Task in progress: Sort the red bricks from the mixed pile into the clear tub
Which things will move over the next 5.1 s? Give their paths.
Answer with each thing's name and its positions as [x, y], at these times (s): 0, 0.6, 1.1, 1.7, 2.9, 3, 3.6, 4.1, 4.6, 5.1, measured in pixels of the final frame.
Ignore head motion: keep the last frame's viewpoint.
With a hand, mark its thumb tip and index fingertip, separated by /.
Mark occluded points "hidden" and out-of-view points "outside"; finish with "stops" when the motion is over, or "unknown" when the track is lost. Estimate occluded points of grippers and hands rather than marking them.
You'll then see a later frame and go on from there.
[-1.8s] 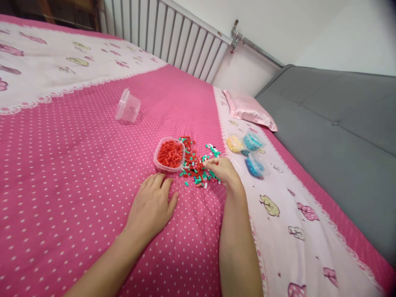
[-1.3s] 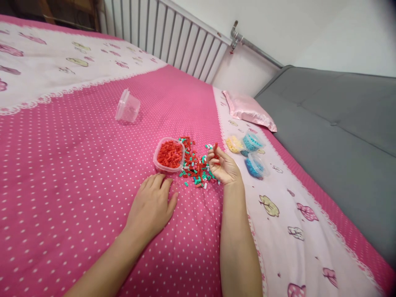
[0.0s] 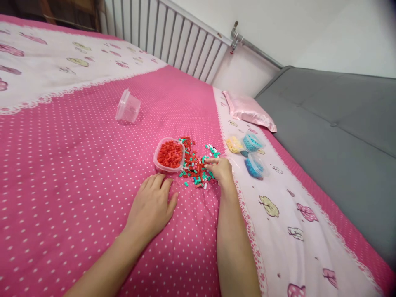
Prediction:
right hand: [205, 165]/[205, 161] [203, 163]/[204, 163] [214, 148]/[214, 151] [222, 147]/[219, 146] [207, 158]/[207, 157] [207, 156]/[208, 155] [226, 150]/[227, 149] [210, 152]/[209, 153] [204, 163]/[204, 161] [204, 163]/[204, 160]

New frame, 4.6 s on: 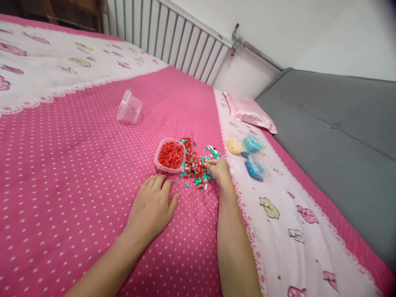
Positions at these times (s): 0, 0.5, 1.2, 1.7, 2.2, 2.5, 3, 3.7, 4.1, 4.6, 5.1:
handful of small red bricks: hidden hidden [217, 154] hidden hidden hidden hidden hidden hidden hidden [219, 165]
right hand: [205, 164]/[205, 162] [205, 164]/[205, 161] [217, 149]/[219, 150] [212, 153]/[212, 152] [206, 164]/[204, 160] [206, 164]/[204, 164] [207, 162]/[206, 164] [205, 165]/[202, 165] [205, 163]/[204, 163] [206, 161]/[205, 160] [212, 150]/[213, 150]

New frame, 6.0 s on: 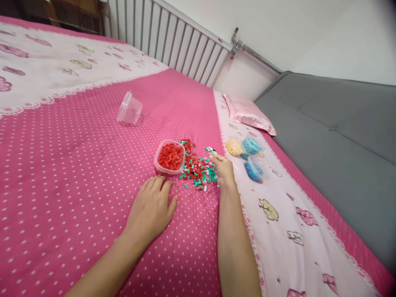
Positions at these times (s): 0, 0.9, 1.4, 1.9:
handful of small red bricks: hidden [213, 165] [208, 157] [194, 159]
right hand: [209, 156]/[208, 154] [206, 152]/[209, 151] [210, 153]/[209, 148] [203, 148]/[198, 146]

